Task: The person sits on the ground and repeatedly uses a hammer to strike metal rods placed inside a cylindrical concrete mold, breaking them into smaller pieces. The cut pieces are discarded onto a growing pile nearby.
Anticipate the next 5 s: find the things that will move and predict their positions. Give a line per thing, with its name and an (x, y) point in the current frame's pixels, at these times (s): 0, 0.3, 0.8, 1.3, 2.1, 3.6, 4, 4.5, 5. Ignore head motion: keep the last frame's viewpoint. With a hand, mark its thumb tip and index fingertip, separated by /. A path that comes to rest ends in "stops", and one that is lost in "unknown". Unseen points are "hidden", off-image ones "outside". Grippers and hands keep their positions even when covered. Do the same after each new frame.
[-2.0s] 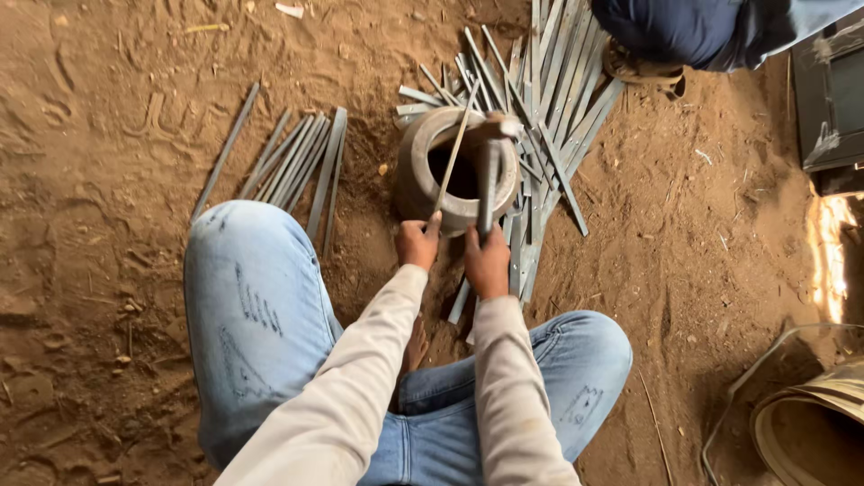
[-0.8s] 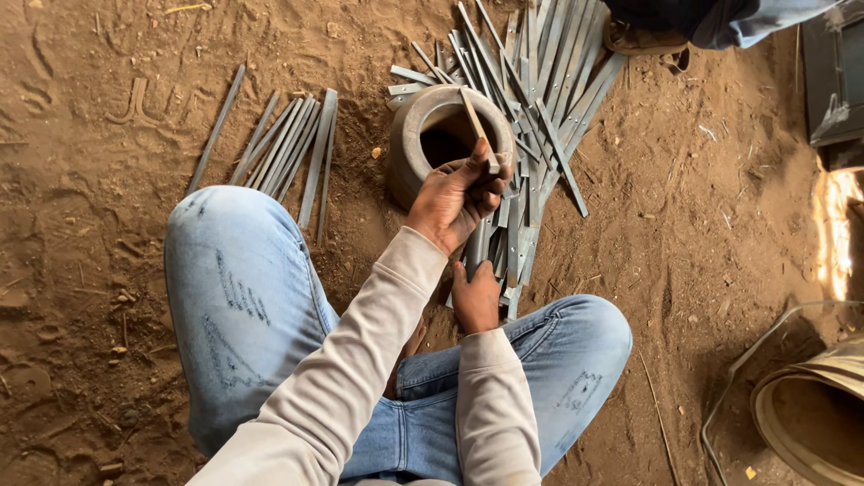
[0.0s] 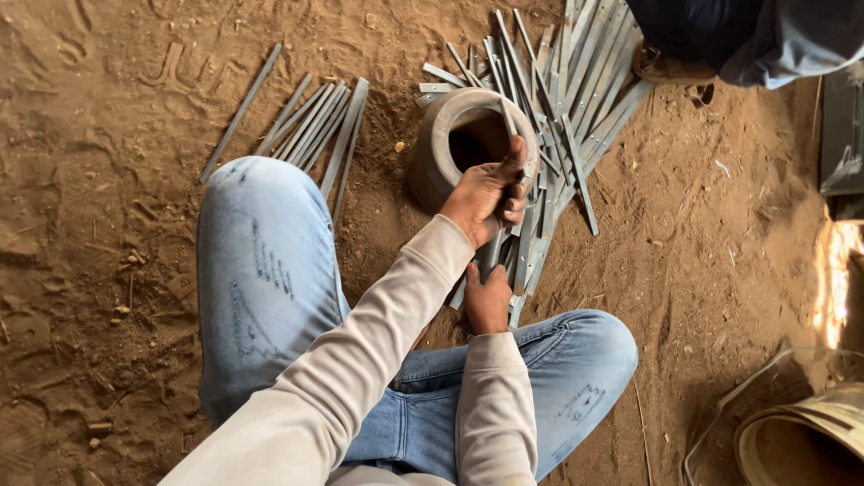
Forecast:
metal-handled hammer: (491, 248) (506, 219) (527, 135) (514, 220) (452, 306) (459, 274) (494, 257) (489, 253) (477, 266)
flat gray metal strip: (512, 128) (501, 143) (482, 143) (482, 150) (524, 135) hidden hidden hidden hidden
flat gray metal strip: hidden hidden hidden hidden hidden hidden (354, 129) (444, 110) (493, 133)
left hand: (515, 146)/(512, 186) (504, 193)/(500, 201) (457, 204)/(451, 225) (463, 211)/(446, 220) (525, 149)/(537, 173) (316, 140)/(301, 132) (339, 162)/(329, 161) (445, 138)/(444, 142) (479, 197)/(464, 202)
right hand: (471, 264)/(487, 276) (480, 258)/(488, 272) (497, 181)/(504, 183) (480, 263)/(490, 275) (444, 281)/(444, 284) (442, 265)/(441, 273) (466, 220)/(465, 229) (498, 235)/(495, 241) (460, 266)/(458, 270)

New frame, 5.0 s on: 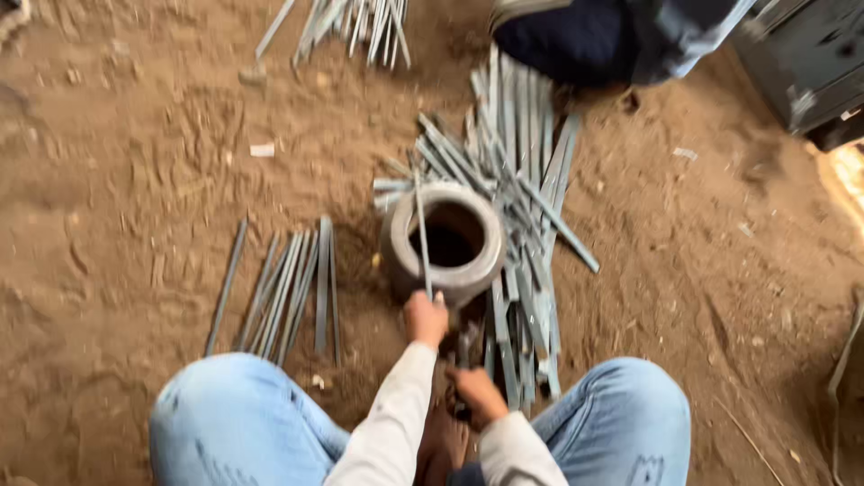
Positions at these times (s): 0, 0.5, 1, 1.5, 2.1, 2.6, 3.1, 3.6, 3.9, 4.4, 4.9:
metal-handled hammer: (463, 362) (462, 366) (461, 360) (466, 360) (539, 246) (500, 227) (479, 308) (478, 314) (473, 323) (516, 202) (508, 251)
flat gray metal strip: (423, 236) (435, 259) (448, 227) (434, 228) (449, 247) (446, 240) (449, 239) (448, 235) (454, 228) (446, 239) (444, 238)
left hand: (440, 293)/(430, 304) (434, 329)/(430, 328) (447, 244)/(462, 249) (438, 290)/(442, 295) (448, 325)/(447, 327) (454, 310)/(448, 309) (449, 253)/(470, 260) (449, 247)/(470, 259) (459, 239)/(478, 256) (443, 314)/(444, 314) (454, 298)/(451, 297)
right hand: (448, 369)/(447, 376) (448, 369)/(451, 380) (451, 369)/(456, 381) (461, 361)/(465, 369) (513, 328)/(506, 314) (487, 284)/(489, 300) (468, 318)/(472, 331) (467, 318)/(471, 329) (470, 308)/(472, 322) (486, 267)/(487, 266) (494, 301)/(503, 316)

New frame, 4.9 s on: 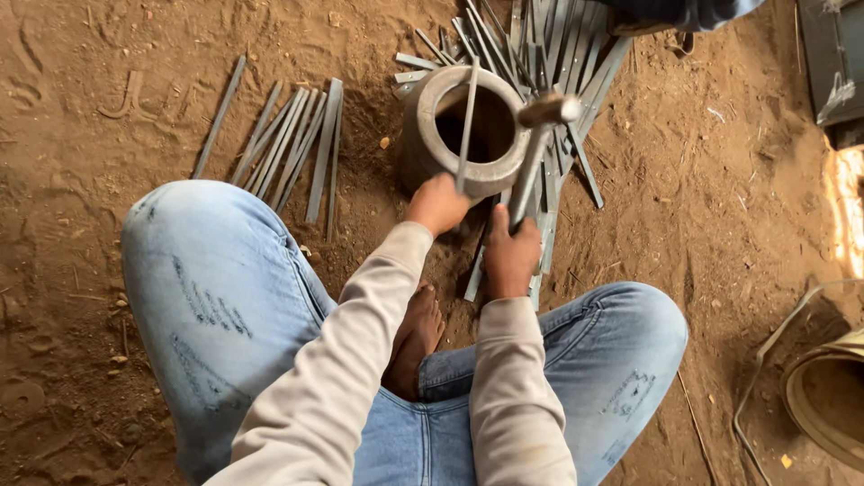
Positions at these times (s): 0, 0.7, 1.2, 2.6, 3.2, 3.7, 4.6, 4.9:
metal-handled hammer: (532, 159) (494, 170) (482, 136) (541, 100) (538, 241) (482, 265) stops
flat gray metal strip: (467, 128) (460, 119) (455, 102) (461, 128) (451, 105) (488, 158) (500, 99) (501, 98)
left hand: (459, 196)/(455, 195) (455, 188)/(445, 194) (447, 163)/(447, 190) (446, 196)/(439, 222) (395, 154)/(383, 153) (433, 187)/(419, 167) (507, 119)/(522, 127) (504, 119)/(523, 140)
right hand: (500, 209)/(504, 227) (476, 205)/(471, 219) (459, 194)/(465, 201) (501, 173)/(495, 186) (516, 240)/(517, 249) (477, 252)/(487, 268) (470, 241)/(480, 258) (475, 241)/(483, 258)

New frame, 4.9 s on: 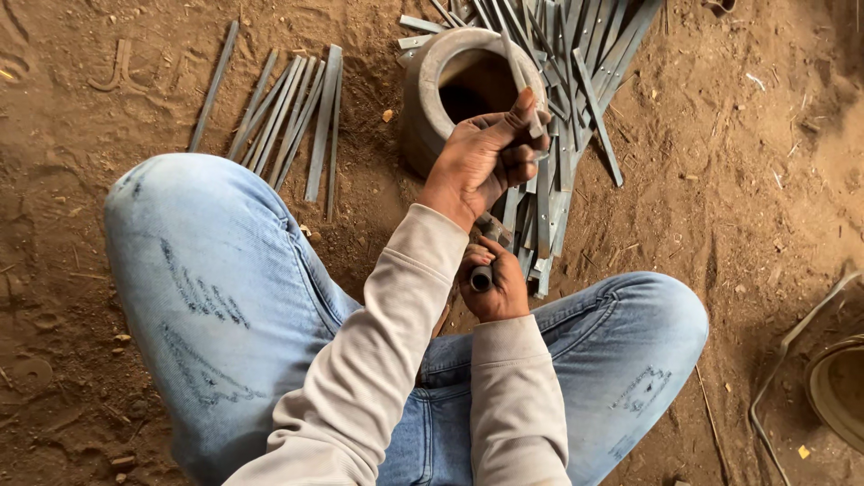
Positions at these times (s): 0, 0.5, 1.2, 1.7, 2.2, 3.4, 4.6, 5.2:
metal-handled hammer: (486, 254) (526, 217) (591, 117) (513, 199) (507, 201) (504, 209) (617, 36) (536, 130)
flat gray metal strip: (518, 78) (483, 112) (507, 109) hidden hidden hidden hidden hidden
flat gray metal strip: hidden hidden hidden hidden (287, 120) (457, 112) (468, 100) (463, 90)
left hand: (521, 103)/(541, 126) (453, 185)/(453, 191) (477, 186)/(468, 184) (384, 162)/(368, 155) (288, 162)/(258, 156) (435, 180)/(443, 198) (443, 175)/(443, 180) (444, 169)/(445, 175)
right hand: (484, 233)/(492, 251) (508, 222)/(503, 235) (533, 179)/(530, 185) (485, 223)/(489, 235) (476, 222)/(478, 232) (473, 232)/(476, 243) (563, 97)/(555, 101) (508, 187)/(529, 198)

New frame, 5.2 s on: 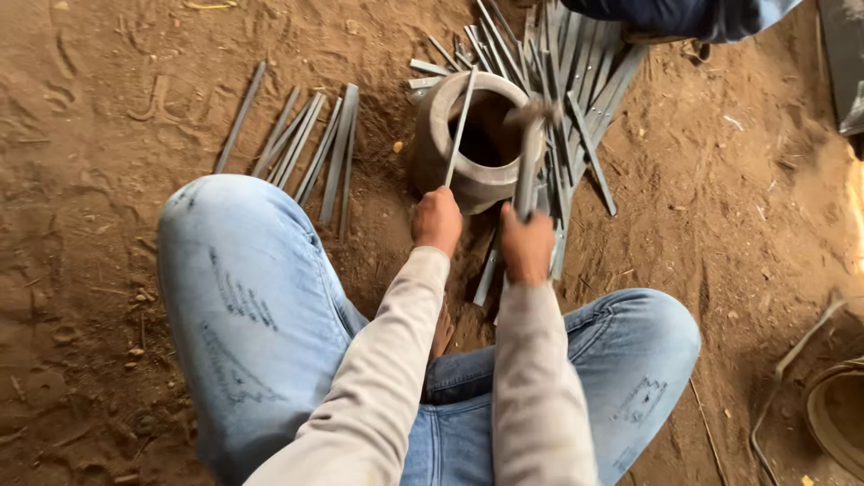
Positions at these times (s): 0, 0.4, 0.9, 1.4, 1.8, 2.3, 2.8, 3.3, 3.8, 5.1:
metal-handled hammer: (528, 162) (494, 203) (489, 221) (490, 227) (536, 149) (509, 121) (583, 168) (606, 66) (525, 166) (461, 277)
flat gray metal strip: (460, 130) (468, 139) (479, 119) (479, 119) (471, 131) (470, 137) (469, 139) (463, 146) (464, 143) (451, 131)
left hand: (447, 200)/(448, 206) (472, 156)/(487, 163) (477, 135)/(501, 146) (475, 126)/(500, 152) (490, 171)/(483, 185) (451, 213)/(454, 217) (434, 208)/(433, 209) (436, 211)/(431, 219) (444, 212)/(445, 214) (433, 201)/(430, 200)
right hand: (506, 213)/(527, 223) (482, 237)/(485, 254) (477, 234)/(479, 247) (481, 227)/(482, 244) (511, 206)/(507, 216) (489, 178)/(502, 174) (544, 219)/(545, 215) (532, 124)/(548, 122) (495, 204)/(499, 219) (456, 269)/(458, 277)

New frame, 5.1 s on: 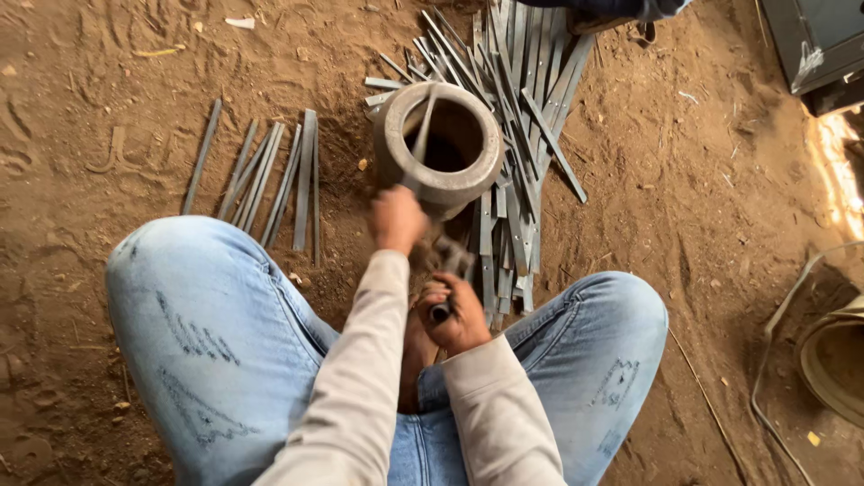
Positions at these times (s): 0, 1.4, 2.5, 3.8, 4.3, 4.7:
metal-handled hammer: (447, 281) (450, 281) (517, 112) (491, 209) (486, 208) (456, 209)
flat gray metal strip: (421, 139) (453, 123) (434, 143) (441, 109) hidden hidden
left hand: (412, 209)/(409, 208) (455, 141)/(475, 143) (421, 202)/(421, 227) (449, 129)/(462, 139) (396, 158)/(394, 160) (300, 234)/(308, 243)
right hand: (440, 274)/(443, 281) (441, 270)/(451, 283) (464, 184)/(472, 179) (460, 240)/(467, 249) (462, 238)/(468, 247) (434, 241)/(441, 249)

